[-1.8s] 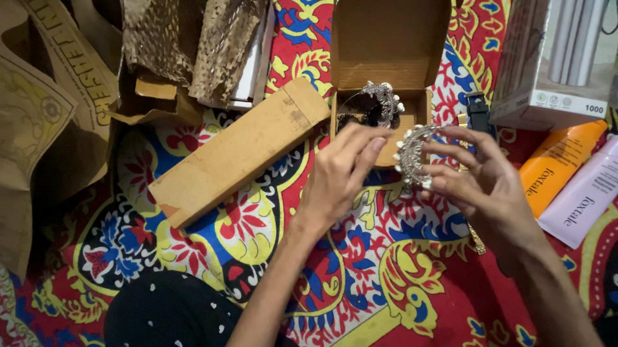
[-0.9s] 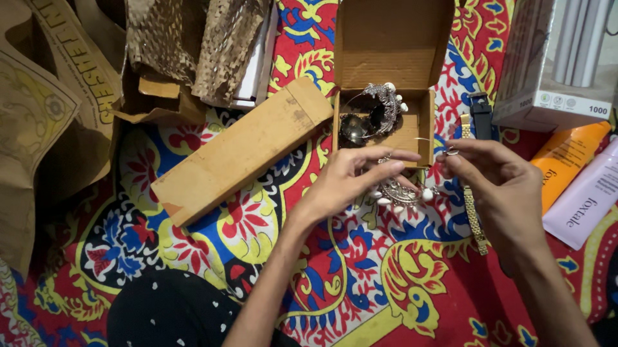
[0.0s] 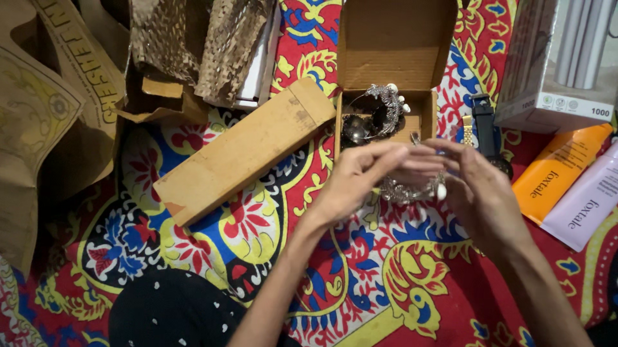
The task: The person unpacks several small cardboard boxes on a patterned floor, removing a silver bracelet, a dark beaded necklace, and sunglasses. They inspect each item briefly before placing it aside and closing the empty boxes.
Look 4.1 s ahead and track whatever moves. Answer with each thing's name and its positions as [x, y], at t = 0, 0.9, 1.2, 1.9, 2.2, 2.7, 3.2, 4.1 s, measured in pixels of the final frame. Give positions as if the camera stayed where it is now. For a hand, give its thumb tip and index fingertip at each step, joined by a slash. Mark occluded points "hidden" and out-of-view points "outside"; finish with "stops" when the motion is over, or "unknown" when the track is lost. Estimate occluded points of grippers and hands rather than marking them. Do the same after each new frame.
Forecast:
silver hoop earring with white shells: [412, 185] [411, 165] [413, 170] [398, 157] [407, 177] [394, 163] [400, 175] [419, 160]
left hand: [404, 150]/[426, 152] [394, 144]/[421, 122] [389, 141]/[418, 122] [374, 132]/[388, 97] [386, 138]/[411, 120] [367, 125]/[399, 114] [381, 133]/[414, 127] [373, 130]/[411, 157]
right hand: [465, 153]/[432, 149] [449, 160]/[450, 145] [467, 150]/[449, 148] [452, 166]/[446, 145] [446, 164]/[442, 139] [434, 170]/[432, 162] [439, 168]/[442, 139] [468, 150]/[461, 143]

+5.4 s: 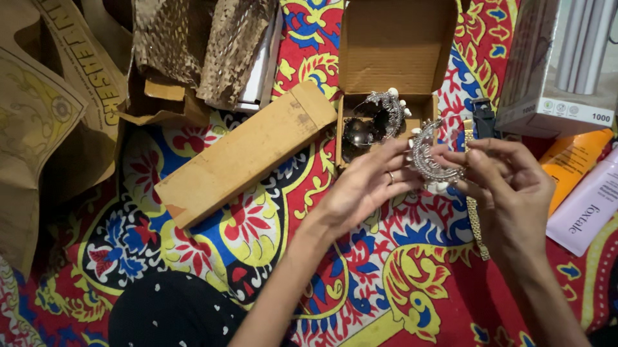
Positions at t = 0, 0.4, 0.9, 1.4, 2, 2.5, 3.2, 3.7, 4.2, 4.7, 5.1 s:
silver hoop earring with white shells: [431, 160] [427, 166] [435, 162] [434, 163] [413, 172] [418, 190] [412, 186] [409, 182] [418, 204] [429, 247] [432, 221]
left hand: [393, 142]/[423, 142] [407, 166]/[413, 146] [376, 133]/[416, 150] [371, 130]/[422, 149] [420, 182]/[421, 167] [419, 173]/[424, 165] [411, 155]/[419, 140] [377, 125]/[391, 119] [400, 147]/[409, 145] [443, 196]/[446, 187] [438, 196]/[437, 176]
right hand: [476, 155]/[475, 143] [448, 177]/[468, 132] [450, 179]/[464, 143] [449, 178]/[461, 142] [443, 180]/[444, 148] [441, 178]/[440, 151] [433, 180]/[433, 149] [433, 177]/[422, 176] [466, 172]/[442, 166] [444, 210]/[442, 210] [454, 190]/[454, 187]

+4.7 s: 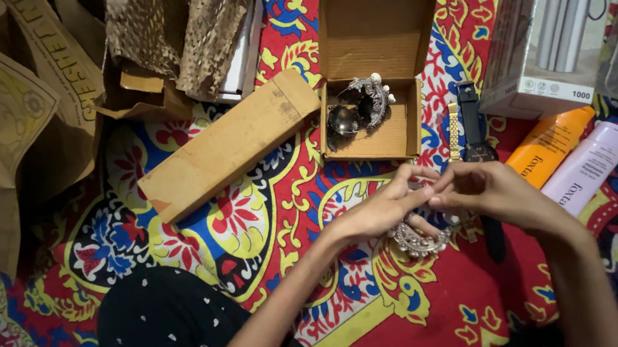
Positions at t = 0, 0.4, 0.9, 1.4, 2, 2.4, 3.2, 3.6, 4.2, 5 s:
silver hoop earring with white shells: [419, 236] [422, 210] [422, 207] [416, 209] stops
silver hoop earring with white shells: [373, 95] [373, 95] [373, 95] [373, 95] [373, 95] [388, 110] [397, 170] [410, 160] [406, 177] [417, 153]
left hand: [431, 185]/[435, 176] [426, 185]/[426, 166] [407, 178]/[410, 165] [376, 129]/[391, 120] [346, 133]/[350, 109] [362, 134]/[380, 115] [391, 134]/[394, 99] [390, 146]/[393, 116] [396, 144]/[406, 115] [382, 132]/[412, 132]
right hand: [434, 199]/[432, 200] [443, 178]/[443, 175] [446, 171]/[450, 161] [455, 149]/[457, 139] [421, 170]/[422, 137] [407, 174]/[413, 122] [428, 162]/[421, 149] [440, 154]/[446, 133] [450, 147]/[439, 139] [472, 137]/[473, 127]

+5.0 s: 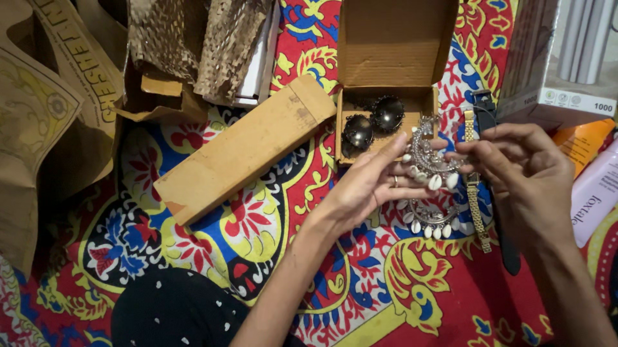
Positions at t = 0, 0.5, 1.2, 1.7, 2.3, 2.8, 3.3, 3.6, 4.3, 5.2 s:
silver hoop earring with white shells: [429, 216] [429, 216] [429, 216] [429, 216] [429, 216] [429, 216] [428, 206] [450, 177] [473, 176] [462, 167]
silver hoop earring with white shells: [431, 158] [453, 163] [451, 170] [456, 162] [432, 186] [404, 199] [395, 165] [392, 155] [398, 162] [399, 147]
open cardboard box with hinged lid: [389, 88] [389, 88] [389, 88] [369, 62] [371, 54] stops
left hand: [396, 135]/[425, 136] [392, 131]/[424, 144] [389, 134]/[423, 145] [414, 158]/[423, 137] [422, 171]/[428, 157] [399, 177]/[397, 179] [401, 146]/[402, 163] [372, 118]/[383, 146] [374, 117]/[412, 112] [387, 125]/[422, 115]
right hand: [486, 143]/[488, 133] [511, 135]/[518, 138] [502, 135]/[511, 147] [514, 131]/[523, 144] [475, 151]/[471, 153] [448, 172]/[444, 162] [448, 172]/[448, 160] [474, 150]/[477, 137] [517, 132]/[521, 121] [501, 140]/[505, 131]

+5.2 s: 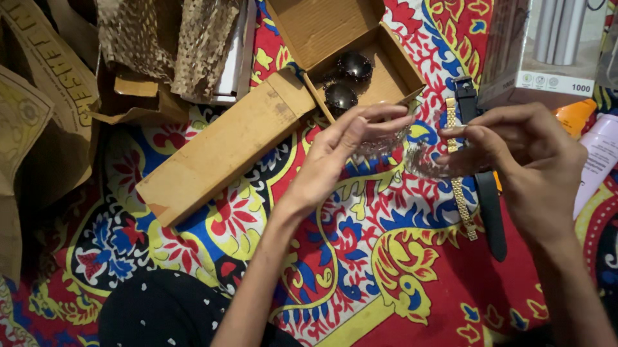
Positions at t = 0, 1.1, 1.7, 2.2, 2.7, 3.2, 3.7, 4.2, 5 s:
silver hoop earring with white shells: [435, 159] [437, 176] [439, 180] [441, 172] [474, 163] [438, 156] [430, 152] [411, 171] hidden
silver hoop earring with white shells: [375, 143] [409, 161] [399, 178] [401, 176] [394, 173] [387, 161] [391, 153] [386, 163] [398, 162]
left hand: [359, 121]/[398, 110] [397, 140]/[415, 126] [409, 154]/[420, 140] [408, 153]/[418, 141] [406, 157]/[417, 152] [385, 145]/[396, 141] [391, 143]/[409, 119] [380, 150]/[401, 130] [396, 150]/[415, 99]
right hand: [476, 131]/[480, 122] [464, 133]/[463, 124] [428, 158]/[424, 139] [422, 157]/[424, 139] [444, 142]/[455, 135] [462, 132]/[463, 127] [449, 146]/[439, 134] [436, 158]/[425, 146] [424, 167]/[421, 126]

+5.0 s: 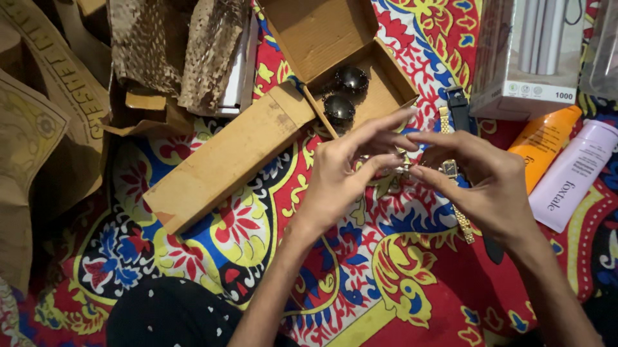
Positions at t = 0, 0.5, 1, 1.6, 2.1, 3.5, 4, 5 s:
silver hoop earring with white shells: [394, 169] [394, 175] [399, 173] [403, 179] [394, 178] [396, 167] [408, 180] [570, 179]
left hand: [392, 157]/[409, 109] [396, 159]/[385, 82] [387, 152]/[382, 82] [408, 174]/[409, 127] [405, 160]/[411, 144] [417, 176]/[422, 146] [412, 165]/[411, 134] [597, 187]/[596, 177]
right hand: [419, 173]/[415, 134] [414, 177]/[407, 145] [429, 167]/[419, 150] [434, 161]/[427, 153] [432, 163]/[419, 151] [432, 162]/[424, 155] [435, 165]/[423, 147] outside

